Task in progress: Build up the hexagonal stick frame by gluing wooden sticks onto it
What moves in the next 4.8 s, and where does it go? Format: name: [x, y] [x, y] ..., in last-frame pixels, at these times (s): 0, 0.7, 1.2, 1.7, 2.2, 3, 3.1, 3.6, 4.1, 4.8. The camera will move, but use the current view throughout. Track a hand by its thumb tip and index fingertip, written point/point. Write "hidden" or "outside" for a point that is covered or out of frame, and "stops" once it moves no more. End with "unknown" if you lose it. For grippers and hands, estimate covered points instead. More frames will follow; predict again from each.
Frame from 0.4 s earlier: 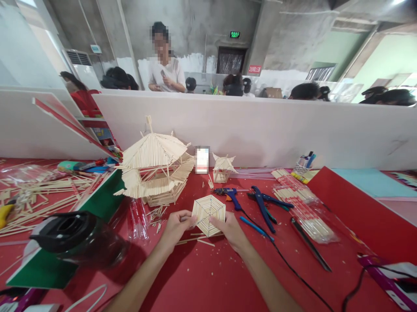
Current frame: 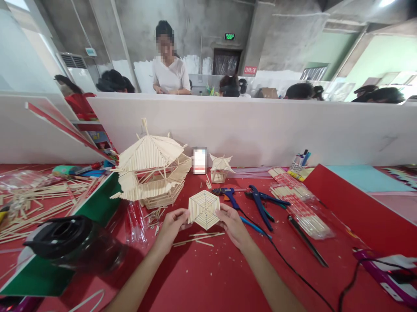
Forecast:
hexagonal stick frame: [204, 210] [204, 210] [207, 205] [211, 199] [214, 198] [205, 205] [202, 205] [195, 210] [194, 207] [194, 207]
left hand: [192, 212]/[193, 216] [193, 213]/[193, 220] [195, 213]/[196, 212] [198, 223]/[196, 222] [186, 211]/[187, 213] [189, 215]/[189, 214] [188, 215]/[187, 215] [177, 217]/[181, 216] [169, 221]/[188, 212] [169, 217]/[185, 212]
right hand: [215, 209]/[211, 207] [214, 210]/[210, 207] [216, 206]/[213, 204] [221, 203]/[219, 199] [224, 203]/[222, 198] [214, 206]/[212, 203] [213, 206]/[210, 204] [203, 203]/[202, 199] [210, 222]/[206, 219] [212, 235]/[211, 239]

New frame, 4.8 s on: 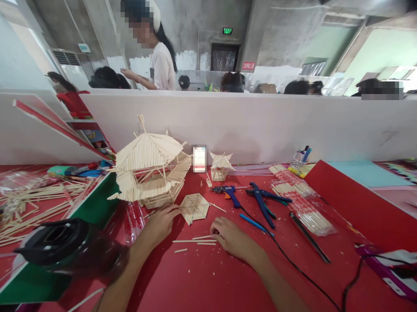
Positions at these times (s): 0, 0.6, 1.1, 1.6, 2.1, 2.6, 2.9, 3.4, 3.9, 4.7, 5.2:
thin wooden stick: [206, 237] [205, 222] [204, 220] [202, 221] [205, 217] stops
left hand: [169, 217]/[185, 211] [194, 222]/[198, 223] [190, 217]/[192, 221] [189, 216]/[192, 216] [186, 214]/[186, 215] [188, 214]/[190, 216] [187, 216]/[189, 219] [182, 221]/[195, 219] [180, 225]/[196, 219] [183, 229]/[196, 222] [185, 225]/[194, 222]
right hand: [213, 234]/[213, 238] [214, 220]/[212, 225] [211, 222]/[208, 225] [209, 222]/[205, 223] [215, 216]/[213, 220] [216, 217]/[212, 220] [214, 217]/[211, 220] [215, 216]/[212, 221] [214, 217]/[212, 222] [214, 217]/[211, 220] [213, 216]/[210, 219]

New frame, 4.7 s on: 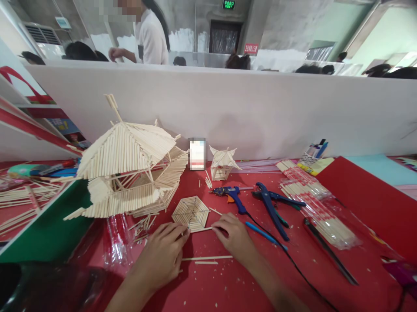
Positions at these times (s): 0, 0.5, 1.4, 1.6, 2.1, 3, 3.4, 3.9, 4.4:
left hand: [177, 246]/[193, 234] [179, 240]/[191, 235] [186, 230]/[190, 230] [185, 231]/[189, 231] [185, 231]/[189, 229] [186, 226]/[192, 230] [191, 229]/[199, 231] [190, 227]/[199, 232] unknown

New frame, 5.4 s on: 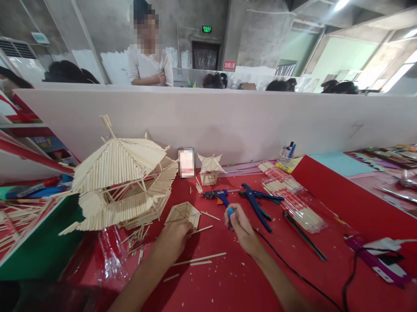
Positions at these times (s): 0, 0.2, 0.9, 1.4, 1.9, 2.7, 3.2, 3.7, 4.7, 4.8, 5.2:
thin wooden stick: [201, 230] [201, 230] [197, 230] [195, 230] [195, 230] [195, 230] [194, 230] [189, 230] [188, 229] [188, 229] [190, 232]
blue pen: [230, 216] [226, 207] [221, 228] [213, 232] [213, 232] [214, 232] [209, 232] [207, 231] [207, 232] [207, 232] [211, 232]
left hand: [185, 234]/[191, 238] [186, 234]/[193, 237] [185, 234]/[192, 239] [187, 233]/[193, 239] [187, 234]/[193, 238] [185, 234]/[193, 239] [186, 234]/[192, 238] [179, 225]/[182, 227] [177, 231]/[182, 229] [177, 231]/[182, 230] [176, 222]/[182, 216]
right hand: [231, 212]/[227, 215] [225, 212]/[221, 218] [210, 225]/[212, 229] [204, 233]/[202, 236] [205, 234]/[202, 236] [206, 233]/[204, 236] [203, 230]/[199, 232] [202, 230]/[197, 234] [203, 231]/[198, 236] [203, 231]/[199, 237] [207, 233]/[201, 236]

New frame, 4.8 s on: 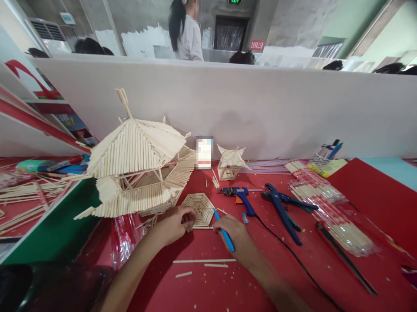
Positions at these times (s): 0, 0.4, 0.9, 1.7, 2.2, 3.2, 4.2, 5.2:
hexagonal stick frame: [197, 211] [198, 210] [200, 211] [218, 204] [222, 207] [221, 207] [220, 207] [217, 203]
thin wooden stick: [206, 228] [209, 231] [219, 239] stops
blue pen: [225, 231] [229, 233] [227, 230] [251, 226] [254, 229] [255, 230] [254, 228] [247, 232]
left hand: [190, 224]/[196, 223] [190, 214]/[196, 209] [197, 218]/[200, 198] [211, 211]/[202, 194] [214, 213]/[205, 198] [215, 214]/[206, 197] [213, 213]/[203, 198] [212, 214]/[202, 198]
right hand: [219, 228]/[214, 234] [223, 231]/[217, 234] [220, 230]/[215, 231] [230, 226]/[236, 219] [231, 230]/[235, 216] [228, 230]/[231, 214] [229, 229]/[236, 222] [226, 224]/[240, 227]

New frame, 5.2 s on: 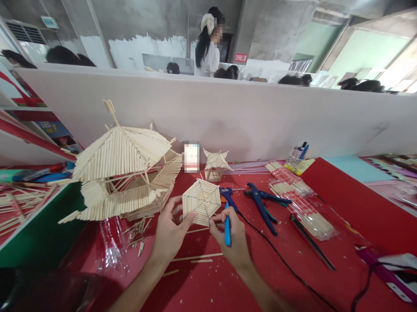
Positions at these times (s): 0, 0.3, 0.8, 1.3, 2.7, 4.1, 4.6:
hexagonal stick frame: [201, 203] [200, 202] [200, 202] [200, 204] [185, 211] [188, 217] [188, 217]
thin wooden stick: [199, 231] [199, 231] [199, 231] [199, 231] [199, 231] [211, 247] [234, 274]
blue pen: [227, 227] [229, 226] [233, 224] [233, 224] [225, 229] [232, 219] [231, 226]
left hand: [196, 212]/[187, 199] [195, 210]/[186, 199] [194, 209]/[186, 199] [193, 210]/[186, 199] [174, 210]/[174, 196] [193, 243]/[197, 246] [205, 241]/[208, 242]
right hand: [209, 222]/[222, 223] [211, 220]/[223, 222] [212, 217]/[225, 219] [213, 223]/[224, 221] [225, 231]/[219, 231] [234, 221]/[228, 225] [229, 228]/[227, 232]

